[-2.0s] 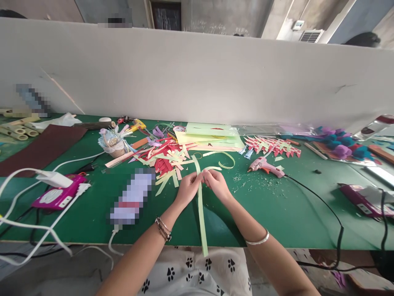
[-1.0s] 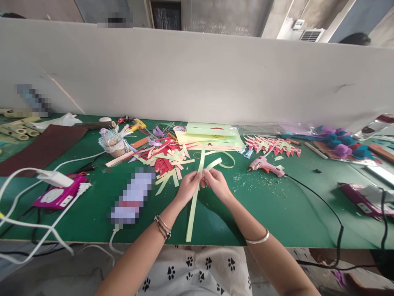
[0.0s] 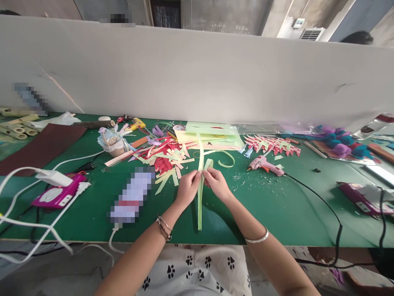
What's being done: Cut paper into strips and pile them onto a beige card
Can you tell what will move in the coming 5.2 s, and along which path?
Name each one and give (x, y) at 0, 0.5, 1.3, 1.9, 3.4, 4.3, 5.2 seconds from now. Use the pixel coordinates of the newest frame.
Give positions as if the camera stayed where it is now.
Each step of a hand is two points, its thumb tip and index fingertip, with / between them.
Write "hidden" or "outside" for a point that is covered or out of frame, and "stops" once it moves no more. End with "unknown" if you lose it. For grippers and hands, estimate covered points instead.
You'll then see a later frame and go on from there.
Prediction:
long light green paper strip: (201, 174) (200, 172) (200, 171) (198, 168) (198, 167) (200, 166) (196, 178)
left hand: (203, 172)/(195, 184) (202, 172)/(196, 184) (202, 172)/(196, 184) (201, 171)/(199, 184) (199, 169)/(199, 182) (204, 171)/(201, 183) (195, 188)/(195, 207)
right hand: (203, 170)/(209, 181) (200, 173)/(206, 183) (205, 169)/(209, 179) (205, 170)/(209, 180) (202, 172)/(206, 184) (204, 168)/(209, 179) (211, 168)/(218, 173)

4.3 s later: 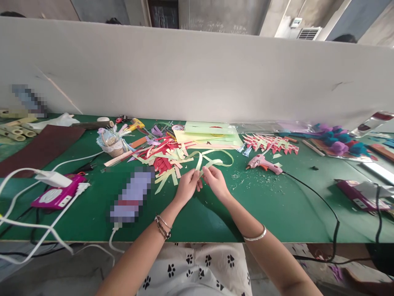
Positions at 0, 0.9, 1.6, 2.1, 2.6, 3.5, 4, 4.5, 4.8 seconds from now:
long light green paper strip: (199, 165) (195, 177) (200, 198) (187, 185) (186, 187) (200, 180) (201, 165) (202, 168) (197, 165)
thin light green paper offcut: (211, 164) (212, 159) (190, 142) (193, 153) (193, 153) (193, 153) (193, 153) (193, 153) hidden
left hand: (202, 170)/(200, 182) (194, 187)/(194, 205) (193, 210)/(196, 218) (167, 188)/(161, 197) (152, 182)/(149, 176) (203, 179)/(209, 192) (200, 170)/(204, 173) (200, 172)/(198, 182) (199, 169)/(195, 180)
right hand: (203, 167)/(208, 178) (210, 167)/(217, 171) (185, 157)/(183, 153) (211, 187)/(212, 193) (222, 185)/(226, 192) (223, 153)/(217, 154) unknown

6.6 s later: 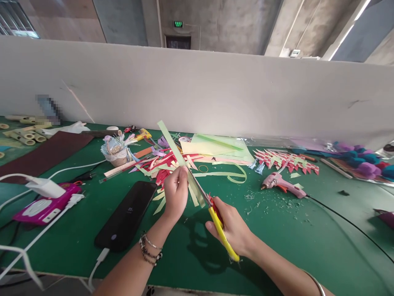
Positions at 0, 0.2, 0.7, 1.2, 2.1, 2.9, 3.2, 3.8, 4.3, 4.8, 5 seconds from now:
long light green paper strip: (183, 165) (185, 168) (192, 167) (184, 169) (189, 169) (189, 169) (187, 168) (186, 167) (188, 168) stops
scissors with yellow and red handles: (211, 208) (211, 208) (217, 199) (210, 208) (212, 208) (212, 208) (212, 207) (211, 211) (212, 209) (214, 208) (218, 205)
left hand: (185, 167)/(183, 184) (186, 166)/(185, 182) (195, 168)/(196, 181) (182, 166)/(183, 181) (190, 168)/(188, 185) (191, 167)/(188, 185) (187, 167)/(184, 184) (184, 167)/(181, 185) (188, 168)/(186, 185) (190, 168)/(185, 186) (192, 169)/(187, 187)
right hand: (204, 224)/(217, 219) (204, 223)/(216, 219) (211, 210)/(216, 214) (205, 221)/(217, 216) (207, 216)/(215, 220) (206, 216)/(216, 221) (206, 222)/(216, 221) (203, 227)/(216, 220) (205, 218)/(218, 220) (206, 213)/(220, 218) (209, 207)/(221, 214)

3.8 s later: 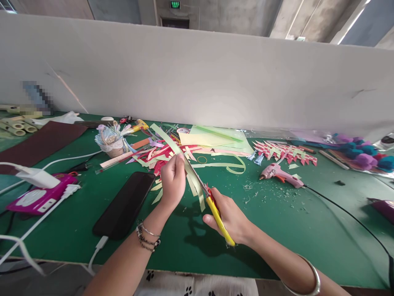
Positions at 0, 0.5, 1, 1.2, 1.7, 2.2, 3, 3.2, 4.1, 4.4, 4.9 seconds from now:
long light green paper strip: (182, 156) (185, 157) (185, 159) (186, 159) (183, 169) (186, 165) (190, 163) (189, 160) (193, 161) stops
scissors with yellow and red handles: (208, 197) (210, 196) (211, 193) (214, 188) (215, 178) (214, 186) (210, 197) stops
left hand: (180, 155)/(178, 174) (184, 157)/(183, 174) (187, 156)/(182, 175) (189, 158)/(184, 176) (185, 153)/(186, 161) (186, 159)/(185, 173) (188, 159)/(182, 175) (188, 161)/(184, 176) (193, 160)/(189, 175) stops
right hand: (201, 216)/(214, 209) (203, 207)/(215, 209) (204, 202)/(217, 207) (206, 197)/(218, 203) (209, 186)/(223, 192) (208, 195)/(211, 200) (202, 215)/(206, 210) (203, 216)/(206, 210) (207, 209)/(212, 212) (206, 209)/(213, 212) (205, 207)/(213, 212)

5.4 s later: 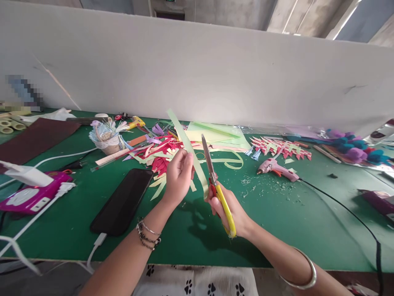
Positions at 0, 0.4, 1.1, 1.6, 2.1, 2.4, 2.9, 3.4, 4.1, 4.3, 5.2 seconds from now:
long light green paper strip: (191, 152) (195, 152) (198, 151) (199, 154) (196, 156) (191, 158) (198, 163) (198, 160) (216, 198) (214, 193) (218, 181)
scissors with yellow and red handles: (216, 183) (215, 187) (216, 186) (216, 186) (218, 180) (214, 170) (220, 137) (222, 144) (228, 143) stops
left hand: (192, 153)/(188, 169) (197, 157)/(192, 171) (202, 159)/(196, 173) (202, 160)/(195, 174) (197, 155)/(191, 170) (186, 150)/(189, 160) (203, 160)/(201, 156) (201, 159)/(204, 160) (224, 186)/(227, 179) (223, 183)/(220, 168) (220, 176)/(221, 182)
right hand: (209, 198)/(213, 201) (205, 203)/(213, 201) (211, 198)/(215, 202) (209, 196)/(216, 202) (210, 188)/(219, 197) (214, 178)/(224, 183) (221, 142)/(225, 139) (217, 144)/(219, 143) (215, 178)/(212, 178) (217, 177)/(213, 172) (232, 164)/(229, 168)

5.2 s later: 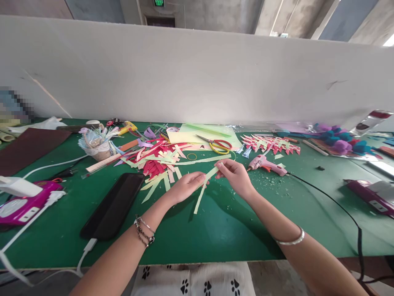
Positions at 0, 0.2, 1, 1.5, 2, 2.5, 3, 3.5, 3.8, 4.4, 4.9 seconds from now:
long light green paper strip: (206, 181) (205, 185) (204, 176) (204, 178) (201, 172) (204, 177) (203, 174) (202, 170) (202, 163) (202, 158) (202, 158)
left hand: (207, 176)/(209, 181) (210, 179)/(214, 184) (204, 172)/(209, 184) (204, 179)/(201, 189) (194, 169)/(193, 171) (204, 175)/(203, 176) (200, 172)/(199, 176) (193, 166)/(193, 170) (187, 161)/(186, 165) (180, 156)/(182, 160) (180, 156)/(181, 159)
right hand: (217, 164)/(216, 168) (215, 166)/(212, 166) (213, 171)/(216, 170) (211, 176)/(207, 170) (215, 174)/(215, 180) (206, 179)/(208, 184) (209, 176)/(209, 181) (211, 173)/(213, 178) (218, 166)/(220, 170) (227, 157)/(224, 160) (226, 158)/(229, 167)

